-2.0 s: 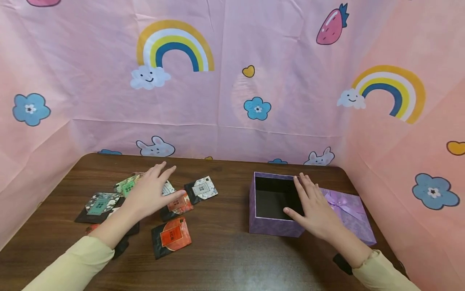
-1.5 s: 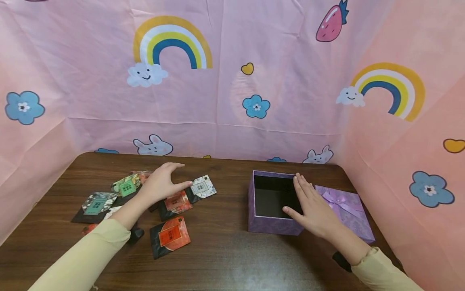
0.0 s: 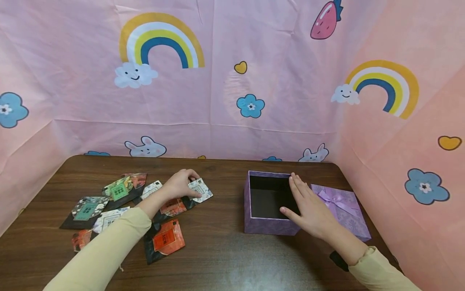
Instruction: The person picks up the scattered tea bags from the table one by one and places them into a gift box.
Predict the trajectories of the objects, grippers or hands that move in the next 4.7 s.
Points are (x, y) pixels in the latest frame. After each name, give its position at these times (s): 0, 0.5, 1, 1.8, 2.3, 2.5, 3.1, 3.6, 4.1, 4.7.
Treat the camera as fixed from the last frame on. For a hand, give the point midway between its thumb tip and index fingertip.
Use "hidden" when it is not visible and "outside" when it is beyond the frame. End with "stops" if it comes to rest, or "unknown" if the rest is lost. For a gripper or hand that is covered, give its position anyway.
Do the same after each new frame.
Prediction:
white and black tea bag: (198, 192) (196, 192) (191, 186) (218, 173) (249, 172) (261, 178) (271, 194) (269, 199) (268, 200) (260, 203)
left hand: (193, 188) (191, 182) (186, 170) (201, 158) (232, 158) (245, 164) (260, 181) (262, 186) (259, 187) (254, 182)

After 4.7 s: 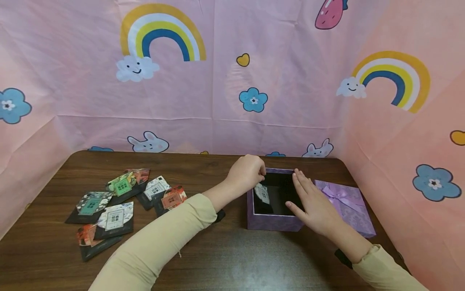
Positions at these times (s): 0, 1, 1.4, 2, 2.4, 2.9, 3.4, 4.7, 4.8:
bright orange and black tea bag: (169, 237) (169, 237) (169, 237) (169, 237) (169, 237) (169, 239) (170, 240) (170, 228) (170, 227)
left hand: (257, 178) (201, 172) (181, 182) (170, 204) (168, 213) (171, 225) (172, 227) (172, 214) (173, 212)

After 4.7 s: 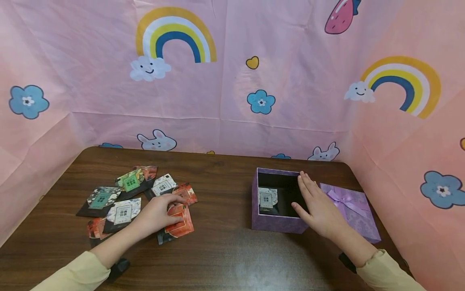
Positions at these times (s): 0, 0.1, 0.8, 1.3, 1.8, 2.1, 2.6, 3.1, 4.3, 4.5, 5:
bright orange and black tea bag: (177, 224) (176, 223) (187, 209) (200, 194) (217, 177) (236, 173) (265, 173) (278, 182) (274, 192) (275, 194) (274, 197)
left hand: (178, 211) (179, 209) (183, 193) (191, 180) (206, 163) (222, 159) (252, 160) (268, 170) (269, 177) stops

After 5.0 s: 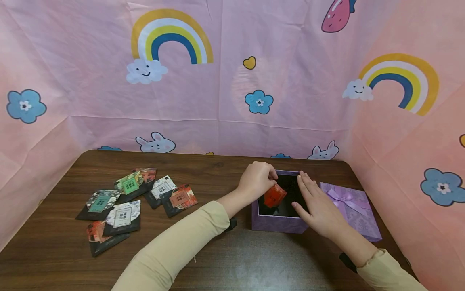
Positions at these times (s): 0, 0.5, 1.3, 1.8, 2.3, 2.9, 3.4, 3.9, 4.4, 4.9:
left hand: (269, 180) (266, 180) (230, 170) (200, 173) (184, 178) (181, 188) (182, 190) (181, 194) (182, 190) (175, 180)

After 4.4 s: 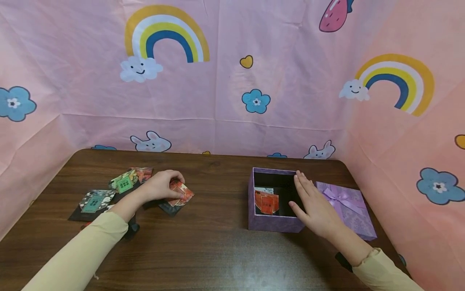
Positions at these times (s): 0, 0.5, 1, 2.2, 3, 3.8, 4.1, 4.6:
reddish-brown and black tea bag: (177, 197) (171, 196) (176, 189) (250, 163) (274, 189) (272, 197) (270, 199) (269, 205)
left hand: (178, 190) (171, 180) (172, 173) (244, 150) (269, 175) (265, 184) stops

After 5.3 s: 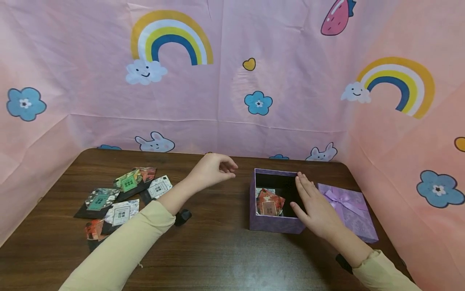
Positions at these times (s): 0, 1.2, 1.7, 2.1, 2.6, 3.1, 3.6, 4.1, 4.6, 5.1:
light green and black tea bag: (129, 184) (129, 184) (129, 184) (129, 184) (131, 182) (132, 181) (127, 175) (134, 168) (166, 166) (205, 169)
left hand: (228, 173) (141, 160) (124, 166) (122, 171) (127, 175) (126, 172) (118, 161) (125, 153) (158, 150) (198, 152)

